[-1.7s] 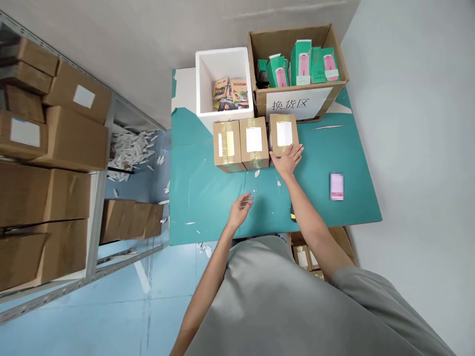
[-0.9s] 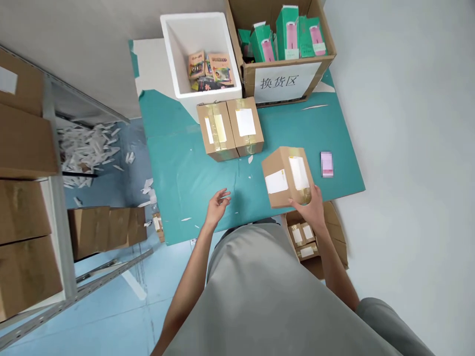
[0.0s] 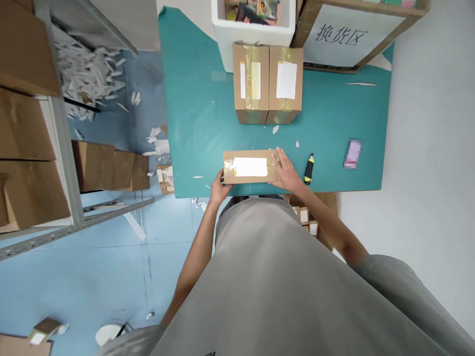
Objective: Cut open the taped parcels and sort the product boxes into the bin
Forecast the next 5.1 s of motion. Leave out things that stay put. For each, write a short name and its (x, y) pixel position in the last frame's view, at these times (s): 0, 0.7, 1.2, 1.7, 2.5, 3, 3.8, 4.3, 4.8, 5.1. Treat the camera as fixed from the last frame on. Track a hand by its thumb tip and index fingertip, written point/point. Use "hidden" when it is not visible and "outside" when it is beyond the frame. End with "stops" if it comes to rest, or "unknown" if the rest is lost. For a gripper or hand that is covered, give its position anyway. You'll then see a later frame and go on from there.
taped cardboard parcel: (250, 166) (253, 160) (255, 161) (256, 164) (255, 173) (253, 165) (251, 164) (254, 161) (275, 159) (261, 160)
left hand: (233, 184)/(226, 167) (233, 172)/(233, 170) (230, 181)/(231, 178) (228, 167)/(227, 163) (235, 190)/(236, 180) (227, 172)/(230, 172) (221, 167)/(222, 165) (226, 164)/(228, 162) (288, 187)/(292, 170) (238, 171)/(235, 161)
right hand: (267, 183)/(270, 153) (279, 167)/(276, 169) (277, 178)/(276, 178) (284, 162)/(283, 162) (275, 184)/(275, 180) (278, 170)/(274, 170) (281, 163)/(279, 163) (282, 159)/(280, 162) (303, 160)/(298, 164) (284, 162)/(284, 162)

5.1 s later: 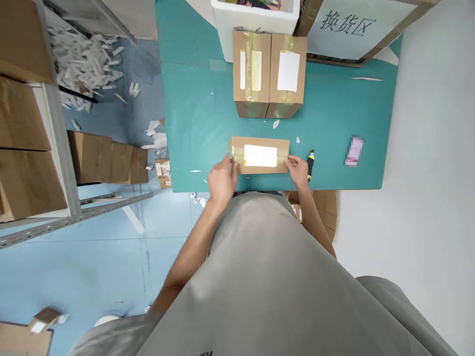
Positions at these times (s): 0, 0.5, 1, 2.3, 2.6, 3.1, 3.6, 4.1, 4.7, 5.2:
taped cardboard parcel: (260, 155) (222, 160) (223, 154) (248, 153) (251, 154) (255, 147) (251, 159) (249, 159) (246, 156) (246, 156)
taped cardboard parcel: (252, 73) (252, 73) (252, 73) (252, 73) (252, 73) (252, 73) (252, 73) (252, 73) (251, 70) (285, 76)
right hand: (284, 158)/(284, 158) (210, 181)/(203, 170) (208, 174)/(207, 162) (272, 172)/(273, 174) (280, 154)/(279, 153) (278, 121)/(279, 126) (279, 155)/(276, 158) (278, 159)/(276, 161) unknown

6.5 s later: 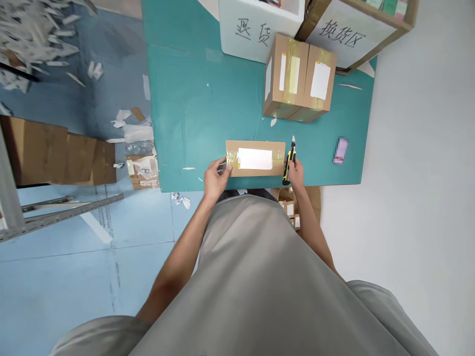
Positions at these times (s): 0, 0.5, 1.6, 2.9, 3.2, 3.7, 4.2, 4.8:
taped cardboard parcel: (255, 158) (256, 163) (258, 164) (253, 162) (244, 165) (233, 161) (262, 161) (265, 159)
black and yellow utility knife: (289, 163) (273, 156) (233, 162) (299, 160) (295, 169) (282, 166) (294, 155) (250, 174)
left hand: (231, 165)/(228, 158) (233, 169)/(231, 152) (235, 170)/(235, 152) (237, 164)/(230, 150) (225, 162)/(217, 150) (203, 162)/(197, 152) (240, 161)/(239, 152) (246, 153)/(245, 147)
right hand: (289, 159)/(284, 161) (276, 159)/(276, 157) (245, 166)/(240, 158) (300, 164)/(289, 162) (282, 174)/(280, 170) (267, 162)/(269, 173) (282, 158)/(286, 161) (253, 179)/(253, 169)

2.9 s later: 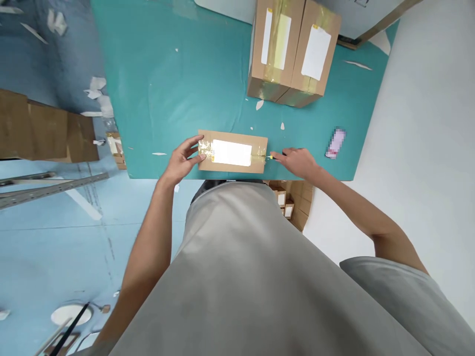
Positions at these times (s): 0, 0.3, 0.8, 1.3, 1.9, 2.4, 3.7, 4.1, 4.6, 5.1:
taped cardboard parcel: (232, 152) (222, 154) (209, 150) (241, 153) (236, 152) (235, 152) (241, 145) (250, 150) (243, 146) (243, 146)
black and yellow utility knife: (276, 156) (269, 167) (252, 162) (273, 149) (225, 170) (221, 167) (237, 186) (282, 159) (274, 158) (273, 155)
left hand: (208, 155)/(203, 137) (193, 152)/(187, 136) (172, 149)/(167, 136) (216, 150)/(217, 139) (216, 143)/(216, 136) (216, 143)/(217, 136) (217, 138)/(214, 132) (246, 140)/(247, 131) (264, 149)/(266, 143) (266, 149)/(268, 144)
right hand: (282, 159)/(273, 155) (260, 169)/(262, 163) (242, 155)/(246, 167) (260, 151)/(266, 154) (220, 175)/(224, 162) (216, 171)/(222, 158) (236, 188)/(234, 173) (279, 162)/(279, 151) (273, 159)/(273, 142) (270, 156)/(275, 138)

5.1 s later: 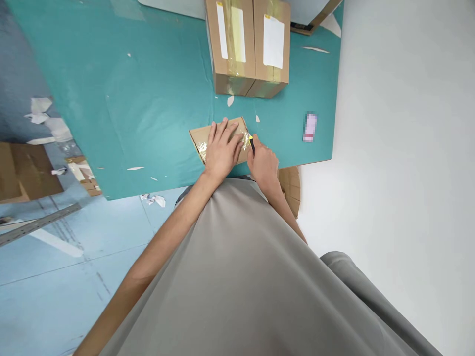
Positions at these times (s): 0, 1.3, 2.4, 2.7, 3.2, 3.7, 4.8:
taped cardboard parcel: (220, 142) (191, 152) (220, 148) (221, 149) (220, 148) (219, 148) (241, 147)
black and yellow utility knife: (252, 146) (247, 154) (211, 156) (209, 155) (208, 153) (265, 142) (284, 146)
left hand: (244, 142)/(245, 137) (181, 160)/(182, 141) (202, 160)/(196, 145) (202, 160)/(197, 144) (201, 158)/(194, 143) (200, 159)/(189, 144) (213, 155)/(191, 137)
right hand: (250, 148)/(251, 130) (240, 143)/(239, 149) (211, 160)/(206, 151) (210, 159)/(203, 151) (211, 156)/(200, 150) (261, 148)/(255, 147) (271, 143)/(272, 143)

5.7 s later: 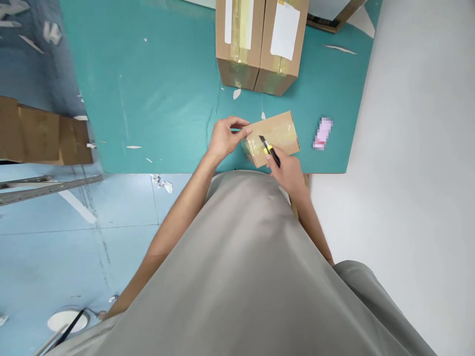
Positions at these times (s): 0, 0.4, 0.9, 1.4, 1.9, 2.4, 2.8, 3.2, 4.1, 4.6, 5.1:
black and yellow utility knife: (270, 151) (256, 152) (256, 163) (254, 162) (256, 165) (304, 152) (291, 157) (293, 156) (292, 149) (291, 148) (294, 153)
left hand: (253, 130)/(248, 126) (253, 131)/(248, 127) (251, 132)/(247, 129) (251, 136)/(248, 133) (252, 136)/(249, 133) (255, 163)/(249, 149) (253, 167)/(243, 144) (254, 164)/(238, 149) (286, 150)/(289, 139) stops
right hand: (265, 156)/(262, 147) (256, 155)/(258, 144) (260, 165)/(257, 160) (253, 173)/(252, 168) (262, 173)/(261, 172) (301, 150)/(296, 153) (288, 156)/(290, 152) (287, 156)/(290, 154) (292, 151)/(293, 139) (292, 151)/(296, 141) (292, 154)/(296, 144)

